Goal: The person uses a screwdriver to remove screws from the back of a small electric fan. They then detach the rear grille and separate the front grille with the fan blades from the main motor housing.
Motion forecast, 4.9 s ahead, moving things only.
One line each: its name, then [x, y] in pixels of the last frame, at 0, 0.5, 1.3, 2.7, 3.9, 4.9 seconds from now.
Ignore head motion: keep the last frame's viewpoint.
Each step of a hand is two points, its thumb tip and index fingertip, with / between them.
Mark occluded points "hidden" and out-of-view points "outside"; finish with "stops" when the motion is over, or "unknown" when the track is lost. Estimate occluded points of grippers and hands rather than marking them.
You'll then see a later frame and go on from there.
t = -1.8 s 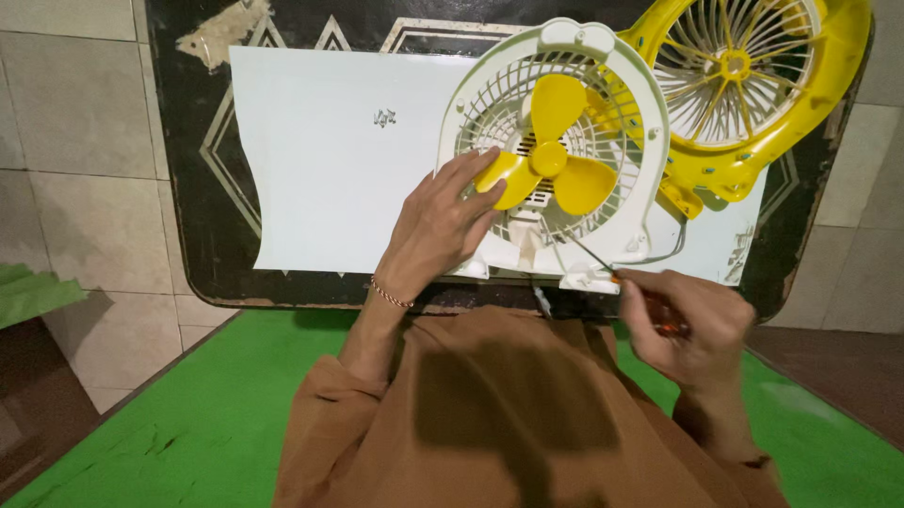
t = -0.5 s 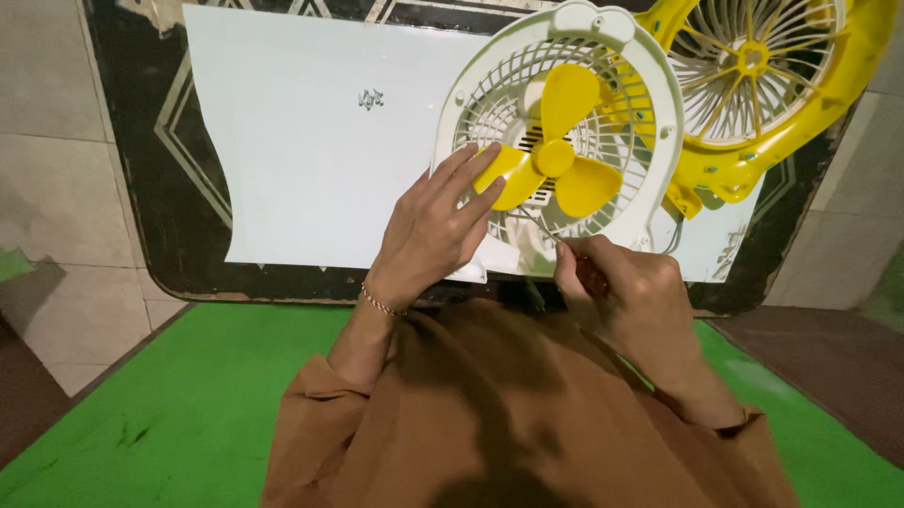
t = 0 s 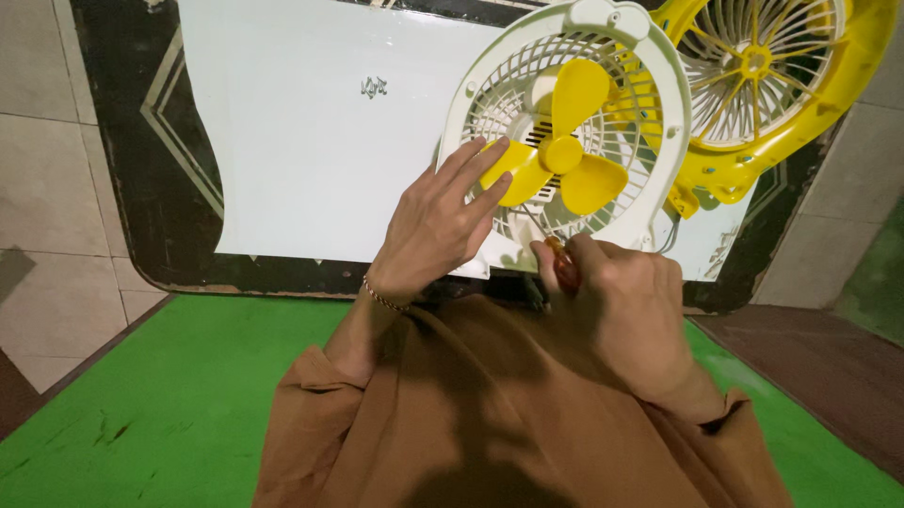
orange-handled screwdriver: [561, 258] [561, 250] [560, 236] [574, 242] [575, 253] [585, 241]
left hand: [485, 214]/[503, 179] [491, 212]/[505, 178] [534, 212]/[547, 207] [497, 208]/[504, 181] stops
right hand: [535, 252]/[572, 275] [558, 272]/[563, 246] [555, 250]/[587, 232] [569, 250]/[609, 253] [571, 265]/[600, 270] [589, 260]/[623, 260]

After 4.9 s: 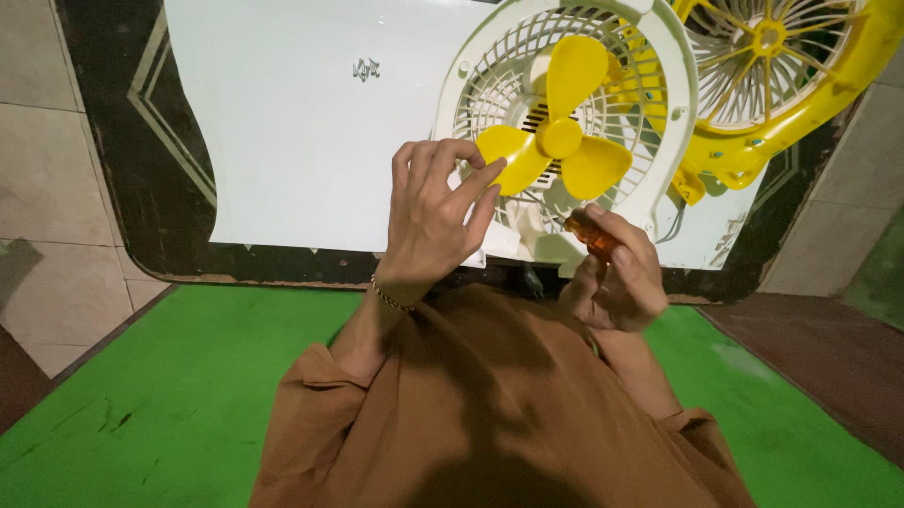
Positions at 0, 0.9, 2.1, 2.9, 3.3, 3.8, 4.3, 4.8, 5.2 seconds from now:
orange-handled screwdriver: [583, 230] [579, 231] [580, 234] [577, 238] [568, 253] [581, 238] [583, 232] [581, 230] [574, 233]
right hand: [588, 249]/[623, 250] [580, 239]/[609, 248] [582, 250]/[616, 248] [572, 247]/[605, 262] [580, 257]/[602, 260] [591, 258]/[623, 266] [595, 266]/[626, 249] [592, 252]/[621, 240] [576, 243]/[610, 245]

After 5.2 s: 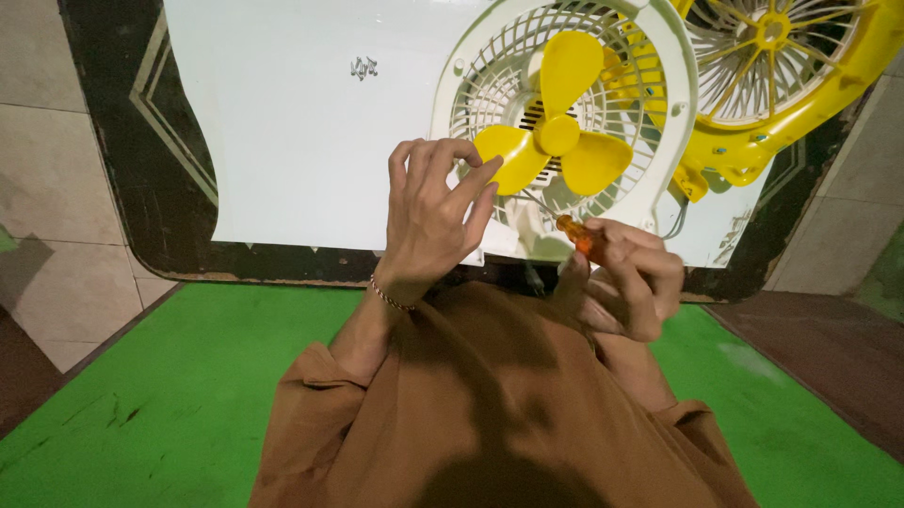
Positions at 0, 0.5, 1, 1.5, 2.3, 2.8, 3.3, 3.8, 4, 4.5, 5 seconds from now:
orange-handled screwdriver: [575, 233] [567, 243] [565, 242] [606, 253] [620, 258] [622, 256] [590, 247] [593, 235] [581, 237] [594, 229] [578, 242]
right hand: [578, 242]/[612, 244] [561, 251]/[592, 246] [558, 251]/[579, 253] [614, 264]/[662, 267] [618, 265]/[666, 267] [617, 267]/[675, 276] [577, 249]/[612, 250] [578, 234]/[638, 258] [566, 237]/[619, 255] [585, 231]/[634, 236] [571, 243]/[597, 248]

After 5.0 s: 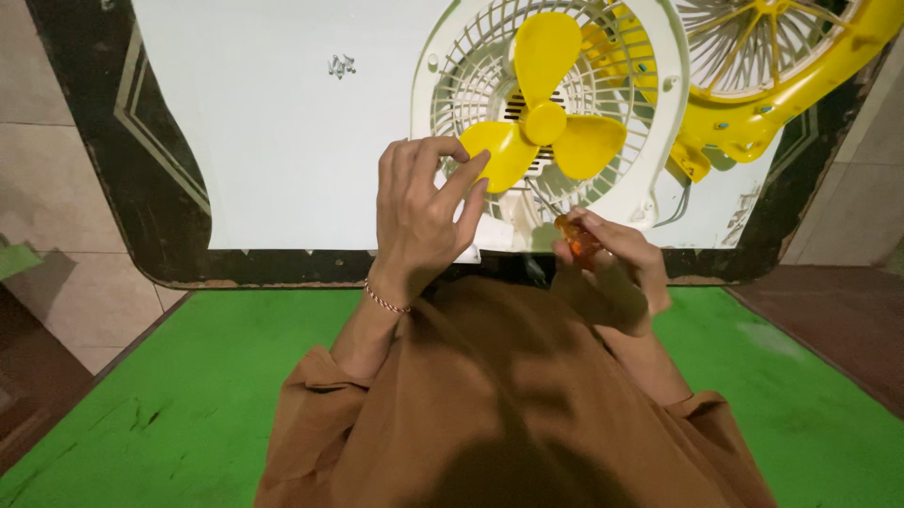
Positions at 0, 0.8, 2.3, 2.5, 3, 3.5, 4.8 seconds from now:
orange-handled screwdriver: [572, 234] [580, 232] [574, 235] [579, 228] [581, 236] [589, 221] [585, 218]
left hand: [478, 185]/[481, 155] [496, 194]/[483, 156] [494, 193]/[489, 148] [495, 194]/[488, 147] [505, 197]/[488, 149] [498, 191]/[485, 149] [498, 189]/[485, 144]
right hand: [565, 236]/[590, 240] [572, 239]/[623, 251] [568, 243]/[607, 255] [579, 240]/[606, 226] [571, 244]/[607, 251] [586, 235]/[633, 246] [586, 232]/[623, 229]

